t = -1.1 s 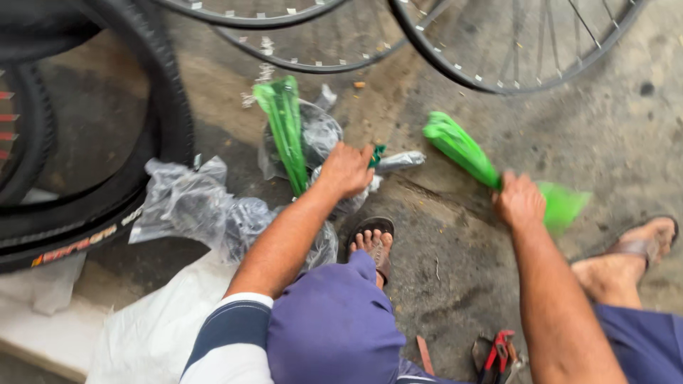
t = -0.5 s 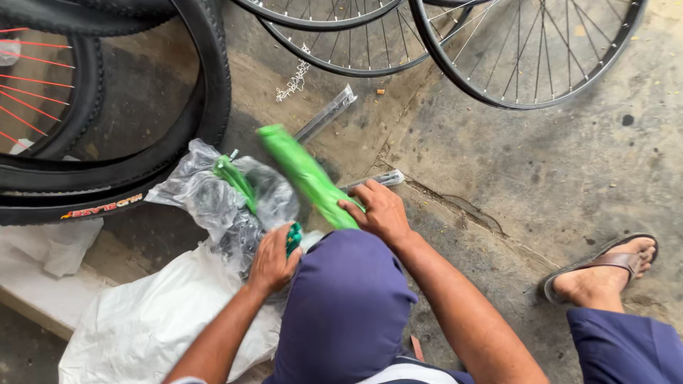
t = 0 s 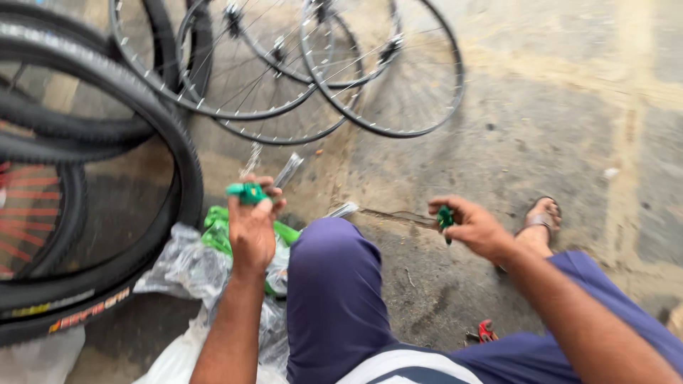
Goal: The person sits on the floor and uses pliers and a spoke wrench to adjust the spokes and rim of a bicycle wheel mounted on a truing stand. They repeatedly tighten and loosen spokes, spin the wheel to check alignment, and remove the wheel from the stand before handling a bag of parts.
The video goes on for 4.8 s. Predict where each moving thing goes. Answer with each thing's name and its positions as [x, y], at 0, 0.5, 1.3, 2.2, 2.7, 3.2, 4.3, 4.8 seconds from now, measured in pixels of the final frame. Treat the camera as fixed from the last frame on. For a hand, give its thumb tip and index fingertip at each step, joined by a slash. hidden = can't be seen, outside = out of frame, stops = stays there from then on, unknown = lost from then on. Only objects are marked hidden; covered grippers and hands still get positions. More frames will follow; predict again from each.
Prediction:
folded green rim tape: [445, 221] [531, 247] [461, 221] [464, 237] [456, 217] [457, 241] hidden [452, 231]
folded green rim tape: [248, 193] hidden hidden hidden hidden hidden [291, 226] hidden
yellow rubber band: hidden [532, 242] [467, 224] [465, 238] [461, 223] [348, 140] hidden hidden
left hand: [266, 207]/[256, 188] [311, 196]/[288, 179] [463, 207]/[462, 202] [474, 224]/[475, 213] [461, 232]/[461, 223] [345, 143]/[344, 145] outside [455, 243]/[441, 211]
right hand: [442, 234]/[428, 206] [544, 254]/[542, 221] [473, 231]/[457, 227] [462, 246]/[445, 234] [464, 241]/[455, 226] [476, 259]/[470, 247] unknown

